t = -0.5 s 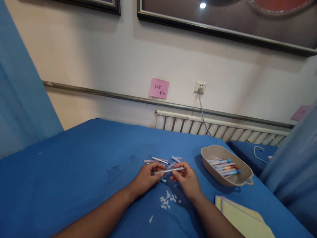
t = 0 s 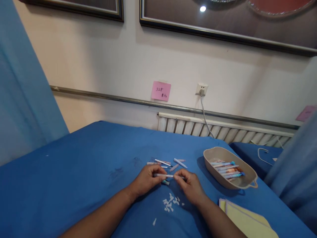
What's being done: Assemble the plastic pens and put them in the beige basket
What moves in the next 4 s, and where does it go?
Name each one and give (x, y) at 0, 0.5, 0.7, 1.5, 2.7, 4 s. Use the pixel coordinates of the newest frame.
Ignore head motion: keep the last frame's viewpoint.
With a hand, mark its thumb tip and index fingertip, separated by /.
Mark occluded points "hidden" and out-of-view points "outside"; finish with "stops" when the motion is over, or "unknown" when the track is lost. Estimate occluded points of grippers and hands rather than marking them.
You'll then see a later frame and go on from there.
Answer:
white pen barrel: (164, 175) (165, 172) (167, 173) (167, 173) (177, 169) hidden
translucent pale blue pen cap: (178, 177) (179, 175) (179, 175) (179, 175) (190, 158) hidden
left hand: (167, 177)/(167, 178) (167, 172)/(168, 169) (167, 170)/(163, 173) (167, 172)/(163, 172) (174, 182)/(171, 174) (156, 158)/(155, 158)
right hand: (175, 177)/(174, 180) (176, 175)/(175, 178) (175, 175)/(175, 178) (175, 174)/(175, 180) (181, 164)/(181, 165) (200, 153)/(200, 155)

